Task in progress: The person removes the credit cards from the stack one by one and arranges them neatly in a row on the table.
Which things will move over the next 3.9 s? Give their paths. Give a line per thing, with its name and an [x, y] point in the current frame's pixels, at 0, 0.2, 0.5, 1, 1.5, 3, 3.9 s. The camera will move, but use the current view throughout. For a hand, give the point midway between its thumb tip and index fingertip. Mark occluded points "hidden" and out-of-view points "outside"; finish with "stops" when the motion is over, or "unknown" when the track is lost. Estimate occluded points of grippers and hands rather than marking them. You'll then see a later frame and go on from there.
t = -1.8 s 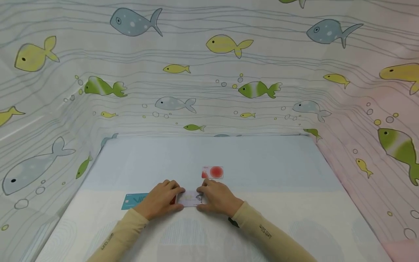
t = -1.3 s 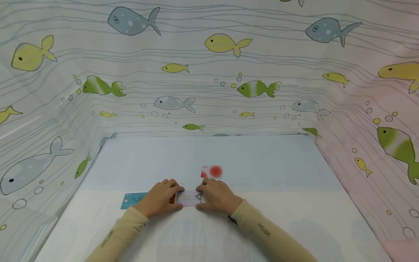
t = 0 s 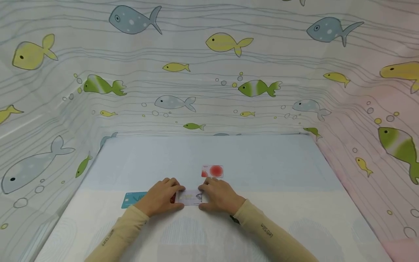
left hand: [179, 199] [180, 198] [180, 195] [188, 190] [193, 181] [202, 172] [203, 172]
right hand: [196, 199] [197, 198] [199, 194] [208, 185] [214, 177] [216, 174] [216, 174]

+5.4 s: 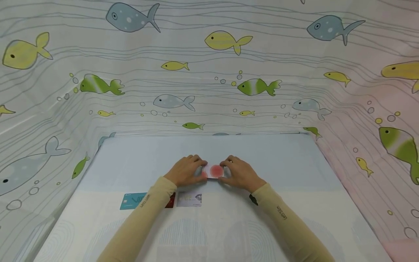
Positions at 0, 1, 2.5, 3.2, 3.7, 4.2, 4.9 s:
pink card with red circle: [213, 171] [213, 175] [217, 188] [217, 193] [217, 196] stops
left hand: [203, 172] [202, 176] [205, 190] [207, 195] stops
right hand: [216, 174] [217, 178] [220, 191] [220, 197] [220, 199] stops

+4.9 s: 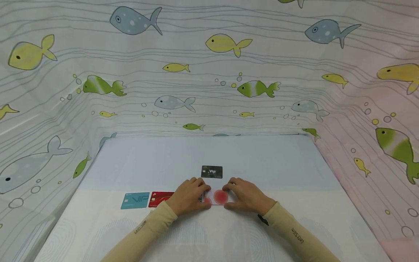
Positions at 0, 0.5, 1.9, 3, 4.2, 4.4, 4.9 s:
left hand: [207, 198] [206, 199] [199, 174] stops
right hand: [220, 199] [220, 200] [227, 187] [215, 173] stops

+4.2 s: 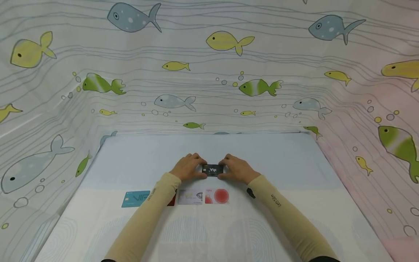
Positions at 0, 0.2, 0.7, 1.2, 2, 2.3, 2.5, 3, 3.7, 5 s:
black VIP card: [213, 170] [213, 170] [213, 171] [213, 171] [217, 176] [218, 179] [220, 180] [227, 183] [239, 185] [244, 193]
left hand: [203, 171] [203, 171] [202, 171] [204, 173] [208, 179] [208, 181] [209, 183] [217, 185] [229, 186] [234, 195]
right hand: [215, 172] [215, 172] [215, 172] [216, 174] [220, 179] [221, 182] [222, 183] [229, 185] [242, 188] [247, 196]

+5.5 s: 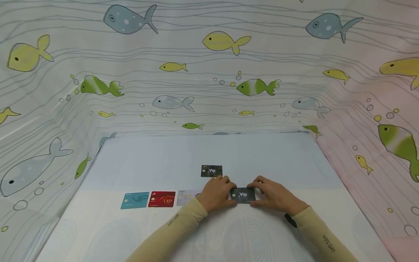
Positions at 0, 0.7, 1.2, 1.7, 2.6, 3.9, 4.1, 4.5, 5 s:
left hand: [232, 196] [232, 196] [232, 196] [226, 187] [201, 172] stops
right hand: [246, 198] [246, 199] [246, 198] [245, 193] [241, 186] [214, 173] stops

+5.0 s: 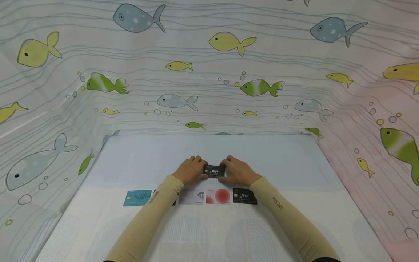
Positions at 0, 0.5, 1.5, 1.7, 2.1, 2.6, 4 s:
black VIP card: [214, 171] [216, 172] [223, 175] [225, 176] [230, 178] [236, 180] [264, 186]
left hand: [204, 171] [206, 171] [213, 177] [214, 178] [219, 180] [224, 181] [253, 188]
right hand: [216, 174] [217, 175] [226, 177] [228, 179] [233, 181] [238, 183] [268, 189]

